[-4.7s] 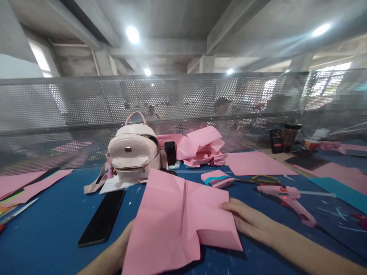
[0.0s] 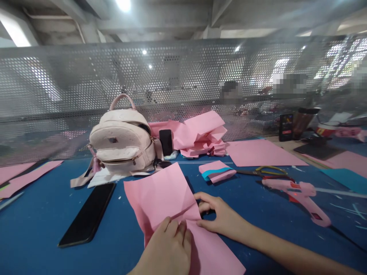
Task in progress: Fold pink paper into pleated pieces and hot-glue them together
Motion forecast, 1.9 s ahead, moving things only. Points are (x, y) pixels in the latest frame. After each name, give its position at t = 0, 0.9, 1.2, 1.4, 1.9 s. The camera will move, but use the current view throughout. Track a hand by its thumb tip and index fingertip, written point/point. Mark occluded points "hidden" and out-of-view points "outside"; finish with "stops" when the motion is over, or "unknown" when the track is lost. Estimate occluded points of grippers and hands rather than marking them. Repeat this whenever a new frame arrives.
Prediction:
left hand: (180, 242)/(187, 227) (185, 240)/(189, 228) (187, 240)/(188, 228) outside/(190, 239) (141, 168)/(144, 168)
right hand: (200, 225)/(187, 202) (211, 240)/(191, 189) (206, 228)/(187, 197) (202, 224)/(193, 229) (203, 229)/(191, 230)

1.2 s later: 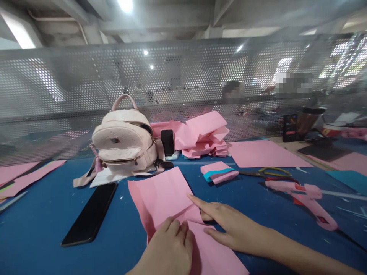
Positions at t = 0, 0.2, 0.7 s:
large creased pink paper sheet: (179, 215) (179, 217) (176, 223)
left hand: (189, 242)/(189, 230) outside/(192, 241) (143, 169)/(146, 168)
right hand: (208, 230)/(189, 198) (205, 226)/(195, 231) (205, 231)/(193, 232)

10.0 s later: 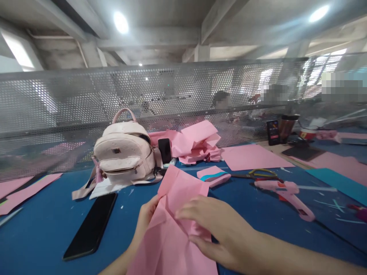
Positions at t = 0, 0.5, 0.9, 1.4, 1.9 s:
large creased pink paper sheet: (175, 228) (181, 220) (181, 218) (180, 222) (193, 221)
right hand: (192, 234)/(177, 219) (170, 199)/(167, 208) (175, 196)/(173, 208) (176, 207)/(165, 202) (178, 178)/(183, 176)

